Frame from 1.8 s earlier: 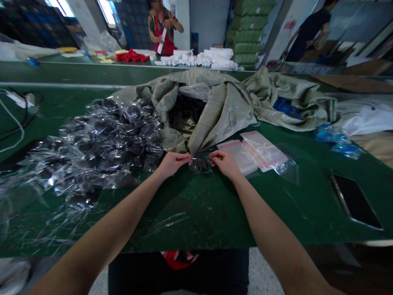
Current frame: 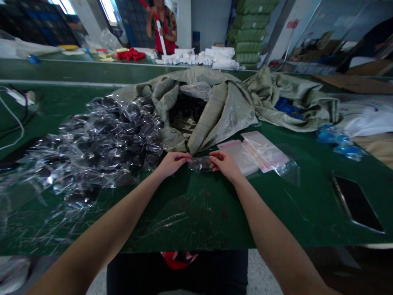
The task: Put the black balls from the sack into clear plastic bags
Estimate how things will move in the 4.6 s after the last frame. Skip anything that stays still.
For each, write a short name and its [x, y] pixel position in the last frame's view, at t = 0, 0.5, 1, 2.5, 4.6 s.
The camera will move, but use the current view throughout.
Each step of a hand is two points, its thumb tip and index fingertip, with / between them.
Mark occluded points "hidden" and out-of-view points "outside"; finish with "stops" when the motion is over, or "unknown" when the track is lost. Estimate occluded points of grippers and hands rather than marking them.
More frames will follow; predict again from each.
left hand: [190, 158]/[193, 158] [194, 162]/[191, 155] [194, 166]/[191, 171] [194, 164]/[192, 162] [200, 119]/[195, 119]
right hand: [209, 158]/[209, 155] [210, 157]/[209, 155] [209, 157]/[210, 155] [208, 165]/[209, 154] [230, 156]/[232, 158]

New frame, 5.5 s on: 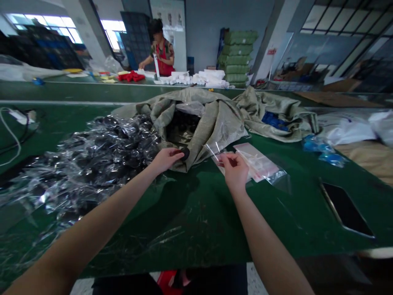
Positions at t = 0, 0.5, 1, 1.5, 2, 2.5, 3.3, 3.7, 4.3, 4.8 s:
clear plastic bag: [219, 149] [212, 162] [205, 170] [207, 171] [206, 169] [210, 161] [208, 159] [206, 159] stops
left hand: [186, 156]/[184, 155] [182, 155]/[176, 155] [199, 158]/[197, 163] [202, 169]/[206, 165] [203, 166]/[202, 165] [200, 163]/[198, 166] [197, 166]/[194, 169] [200, 171]/[197, 174] [198, 171]/[196, 174] [197, 169]/[196, 172]
right hand: [223, 155]/[224, 157] [222, 153]/[220, 158] [213, 160]/[208, 163] [209, 161]/[207, 163] [208, 165]/[206, 169] [212, 169]/[214, 176] [213, 172]/[218, 179] [207, 169]/[212, 173] [208, 170]/[210, 170] [209, 171]/[210, 170]

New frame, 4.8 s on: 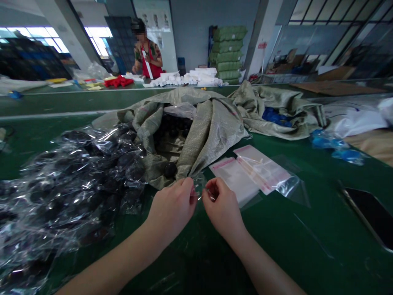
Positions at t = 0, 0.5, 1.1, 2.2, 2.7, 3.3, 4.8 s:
black ball: [171, 170] [171, 170] [171, 170] [171, 170] [171, 170] [176, 167] [184, 181]
clear plastic bag: [198, 184] [196, 186] [199, 182] [191, 181] [155, 162] [160, 158] [173, 171]
left hand: [190, 191]/[189, 194] [183, 184]/[184, 183] [192, 190]/[191, 192] [179, 186]/[175, 190] [145, 160]/[144, 163] [150, 162]/[149, 164] [174, 171]/[169, 180]
right hand: [206, 192]/[207, 190] [205, 195]/[206, 189] [206, 187]/[211, 186] [203, 193]/[205, 180] [165, 175]/[170, 166] [170, 172]/[176, 163] [183, 191]/[184, 177]

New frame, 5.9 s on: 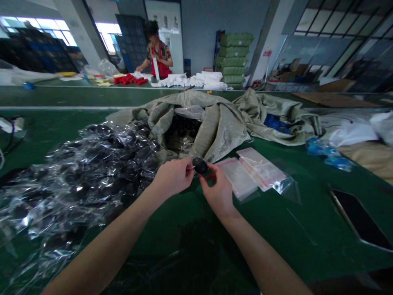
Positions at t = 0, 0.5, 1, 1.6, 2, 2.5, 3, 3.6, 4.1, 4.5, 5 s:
black ball: [200, 166] [202, 164] [203, 165] [204, 165] [203, 168] [200, 168] [184, 161] [180, 182] [177, 187] [179, 205] [177, 202]
clear plastic bag: [190, 157] [189, 153] [189, 153] [190, 160] [198, 166] [200, 168] [189, 154] [185, 172] [181, 180] [180, 213] [182, 210]
left hand: [190, 170]/[188, 172] [196, 170]/[193, 171] [201, 174]/[196, 175] [202, 176]/[199, 178] [200, 174]/[198, 180] [195, 165]/[194, 173] [179, 146]/[180, 153] [177, 167]/[177, 175] [171, 175]/[176, 170] [165, 187]/[169, 185] [172, 202]/[184, 194]
right hand: [202, 176]/[207, 167] [204, 174]/[212, 173] [205, 173]/[210, 179] [204, 176]/[209, 174] [210, 169]/[214, 164] [206, 163]/[204, 167] [199, 141]/[201, 146] [188, 154]/[190, 158] [183, 161]/[183, 164] [197, 199]/[189, 197] [189, 203]/[184, 198]

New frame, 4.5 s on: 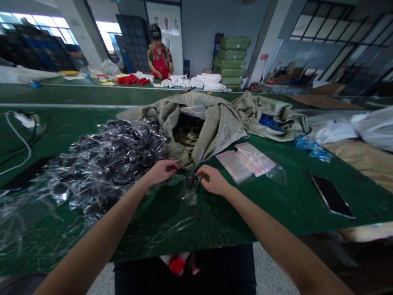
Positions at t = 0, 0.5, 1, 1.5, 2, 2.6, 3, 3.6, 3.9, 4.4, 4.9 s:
black ball: [191, 181] [189, 179] [187, 166] [188, 168] [192, 169] [193, 171] stops
clear plastic bag: [190, 189] [192, 188] [189, 165] [188, 161] [192, 164] [193, 172] [193, 172] stops
left hand: [178, 170]/[180, 170] [183, 182]/[193, 176] [184, 168]/[183, 163] [183, 166]/[184, 166] [186, 166]/[185, 170] stops
right hand: [204, 179]/[197, 178] [197, 182]/[193, 178] [195, 171]/[195, 167] [195, 161]/[195, 163] [201, 163]/[202, 166] [202, 166]/[203, 167] [202, 157]/[202, 158] [203, 154]/[204, 156] [204, 153]/[204, 154] [202, 157]/[204, 162] [206, 158]/[206, 161]

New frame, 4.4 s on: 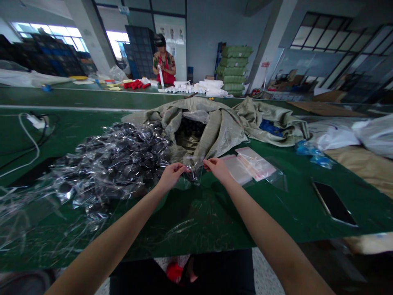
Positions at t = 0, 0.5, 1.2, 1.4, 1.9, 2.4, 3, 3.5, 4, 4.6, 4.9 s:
black ball: [193, 175] [192, 175] [192, 176] [191, 175] [192, 177] [195, 177] [198, 177] [199, 175] [200, 174] [206, 175] [206, 174]
clear plastic bag: [194, 171] [195, 172] [193, 174] [193, 173] [193, 174] [194, 176] [199, 174] [198, 171] [200, 171] [205, 171] [206, 170]
left hand: [188, 166]/[188, 171] [188, 168]/[188, 172] [186, 167]/[186, 172] [186, 167]/[186, 172] [186, 167]/[183, 171] [187, 165]/[186, 170] [207, 162]/[205, 162] [205, 158]/[202, 160] [204, 156]/[201, 159] [210, 158]/[208, 161] [209, 156]/[209, 156]
right hand: [202, 160]/[204, 165] [206, 161]/[206, 164] [201, 167]/[202, 168] [201, 167]/[202, 169] [202, 165]/[202, 166] [206, 163]/[205, 164] [205, 165]/[204, 165] [204, 166]/[203, 167] [205, 167]/[205, 168] [209, 163]/[208, 163] [211, 162]/[209, 163]

